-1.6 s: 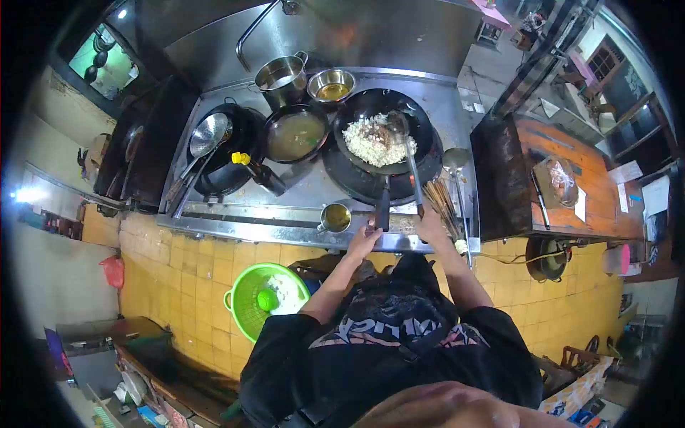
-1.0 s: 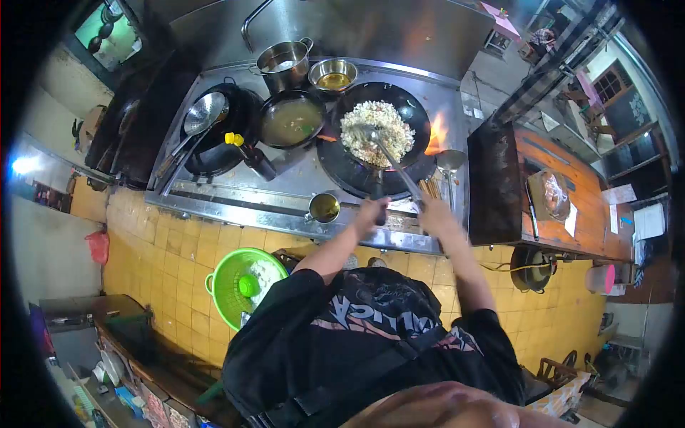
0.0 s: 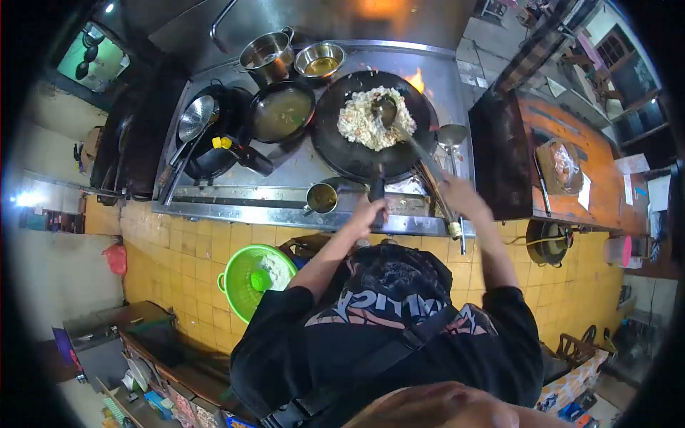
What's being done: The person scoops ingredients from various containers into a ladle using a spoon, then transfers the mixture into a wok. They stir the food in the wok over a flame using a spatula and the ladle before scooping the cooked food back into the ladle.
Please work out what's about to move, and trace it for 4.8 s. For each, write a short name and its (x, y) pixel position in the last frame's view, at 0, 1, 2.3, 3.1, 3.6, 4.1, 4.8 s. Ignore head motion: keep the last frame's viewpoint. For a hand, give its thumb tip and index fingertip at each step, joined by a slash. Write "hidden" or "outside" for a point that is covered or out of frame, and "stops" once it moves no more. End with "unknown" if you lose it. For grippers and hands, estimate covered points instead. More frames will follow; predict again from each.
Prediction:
black wok with long handle: (374, 124) (376, 133) (376, 109) stops
long steel ladle: (414, 147) (406, 161) (411, 149) stops
left hand: (387, 199)/(385, 199) (410, 217)/(408, 222) (579, 247)/(580, 240) (642, 323)/(645, 321) (594, 271)/(592, 271) (579, 246)/(576, 242) (562, 237)/(559, 235)
right hand: (440, 182)/(440, 173) (461, 210)/(451, 187) (506, 275)/(501, 271) (470, 348)/(466, 348) (552, 333)/(548, 333) (546, 353)/(542, 356) (568, 350)/(567, 351)

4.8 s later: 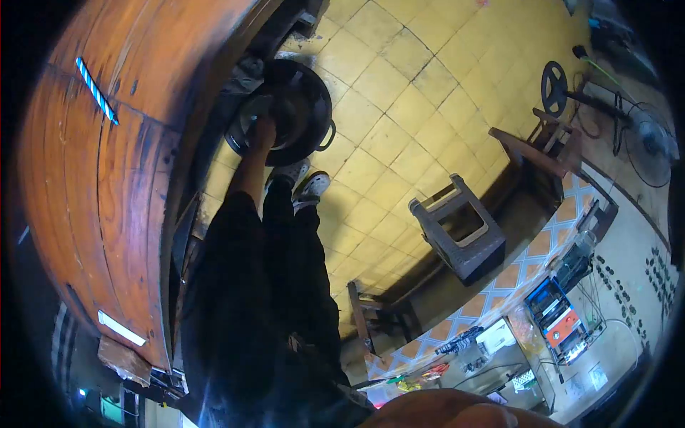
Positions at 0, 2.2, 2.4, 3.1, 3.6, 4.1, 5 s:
black wok with long handle: (134, 364) (134, 364) (134, 364) (134, 364) (134, 364) (134, 364) (151, 391)
long steel ladle: (150, 369) (150, 369) (150, 369) (146, 370) (143, 374) (152, 389) (160, 396)
left hand: (269, 115)/(266, 117) (283, 364)/(277, 360) (286, 380)/(284, 377) (258, 380)/(261, 378) (199, 388)/(201, 385) (174, 386)/(175, 380) (179, 412)/(182, 414)
right hand: (382, 366)/(376, 370) (308, 304)/(308, 302) (230, 351)/(229, 347) (163, 385)/(164, 383) (166, 391)/(162, 387) (176, 407)/(168, 404) (179, 415)/(173, 412)

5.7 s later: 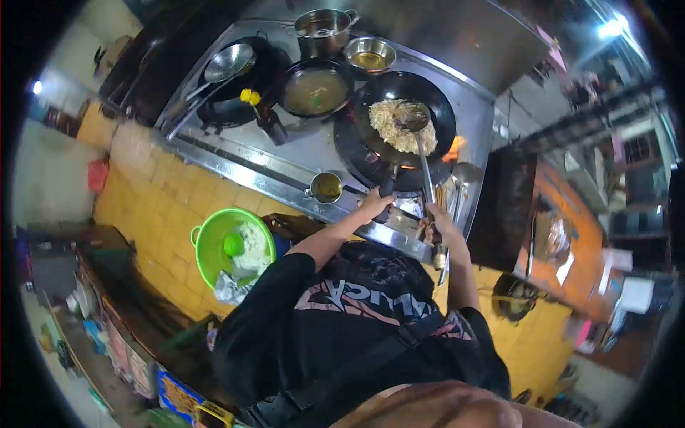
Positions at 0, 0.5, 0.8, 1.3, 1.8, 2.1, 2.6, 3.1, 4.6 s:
long steel ladle: (423, 158) (423, 108) (418, 108) (423, 119) (426, 125) (428, 113) (413, 132) (422, 166) (437, 150)
left hand: (394, 193)/(389, 193) (371, 219)/(366, 217) (364, 220)/(359, 220) (371, 215)/(364, 214) (365, 219)/(364, 226) (362, 222)/(357, 227) (363, 218)/(361, 228) (396, 191)/(396, 196) (396, 189)/(391, 195)
right hand: (435, 200)/(430, 205) (471, 71)/(463, 76) (461, 62)/(454, 66) (464, 86)/(457, 92) (465, 103)/(458, 111) (487, 78)/(477, 88) (471, 100)/(461, 110) (424, 200)/(421, 197) (440, 189)/(444, 188)

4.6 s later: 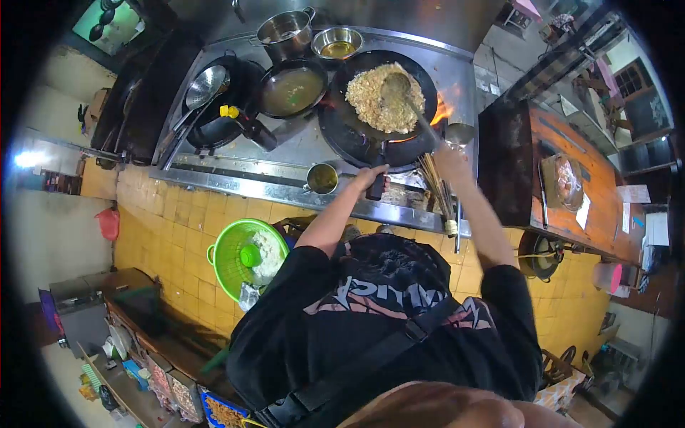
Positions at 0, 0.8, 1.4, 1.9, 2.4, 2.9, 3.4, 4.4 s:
black wok with long handle: (384, 97) (387, 114) (384, 97) (385, 114) (384, 117) (382, 98) (384, 98) (388, 121)
long steel ladle: (418, 116) (417, 151) (429, 125) (413, 151) (430, 143) (429, 129) (415, 119) (439, 135)
left hand: (388, 164)/(386, 171) (394, 169)/(393, 180) (387, 164)/(383, 168) (394, 159)/(394, 168) (395, 177)/(395, 189) (384, 167)/(381, 168) (387, 162)/(384, 169) (401, 204)/(399, 214)
right hand: (432, 154)/(437, 152) (466, 205)/(457, 179) (449, 155)/(453, 153) (468, 195)/(458, 175) (471, 190)/(463, 167) (449, 150)/(452, 151) (433, 151)/(437, 145) (480, 193)/(475, 166)

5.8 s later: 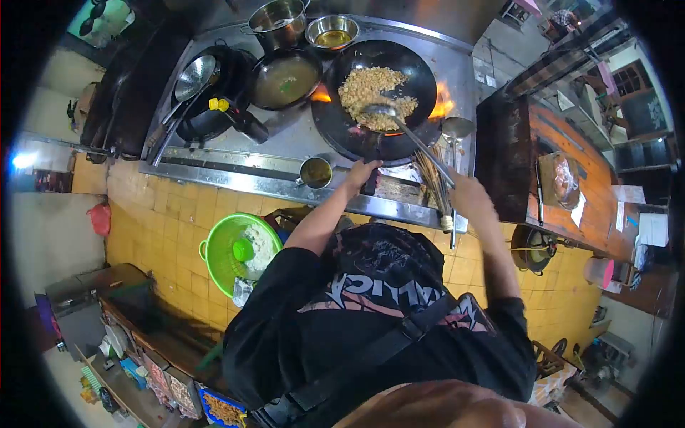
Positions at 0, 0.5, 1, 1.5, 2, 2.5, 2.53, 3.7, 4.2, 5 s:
black wok with long handle: (381, 90) (379, 109) (383, 111) (377, 94) (381, 90) (380, 116) (379, 114) (379, 91) (377, 113) (395, 108)
long steel ladle: (415, 140) (407, 144) (430, 140) (431, 119) (413, 112) (412, 149) (412, 147) (419, 121) (415, 146) (449, 134)
left hand: (382, 159)/(379, 164) (394, 158)/(391, 168) (388, 175)/(388, 187) (381, 164)/(376, 164) (385, 159)/(382, 162) (398, 186)/(398, 195) (405, 197)/(404, 208) (383, 164)/(379, 165) (403, 158)/(402, 168) (393, 183)/(389, 189)
right hand: (449, 183)/(450, 165) (462, 192)/(457, 174) (470, 183)/(468, 165) (458, 142)/(459, 146) (436, 145)/(441, 141) (464, 195)/(456, 170) (464, 195)/(455, 170) (445, 144)/(447, 141) (466, 187)/(461, 165) (472, 188)/(472, 164)

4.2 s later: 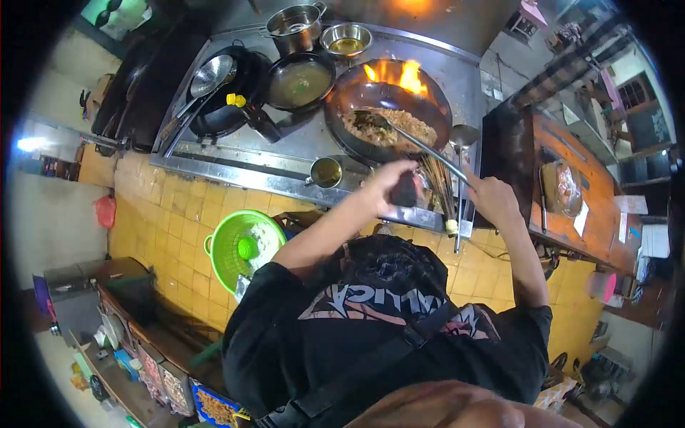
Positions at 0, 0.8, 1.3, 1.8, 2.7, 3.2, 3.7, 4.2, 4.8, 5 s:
black wok with long handle: (389, 112) (405, 111) (402, 99) (397, 99) (397, 118) (395, 100) (390, 97) (389, 97) (394, 113) (395, 114)
long steel ladle: (423, 147) (455, 136) (447, 131) (425, 142) (427, 159) (429, 124) (412, 131) (407, 136) (422, 153) (424, 147)
left hand: (412, 156)/(411, 165) (401, 182)/(397, 188) (392, 165)/(388, 166) (390, 162)/(387, 166) (402, 172)/(400, 185) (394, 162)/(391, 166) (393, 165)/(388, 166) (395, 160)/(393, 166) (416, 200)/(412, 211) (396, 170)/(395, 181)
right hand: (471, 187)/(467, 165) (477, 188)/(477, 165) (450, 170)/(455, 157) (444, 178)/(447, 164) (455, 204)/(455, 191) (442, 180)/(449, 158) (419, 172)/(419, 169) (434, 175)/(433, 165) (458, 201)/(459, 184) (450, 198)/(454, 180)

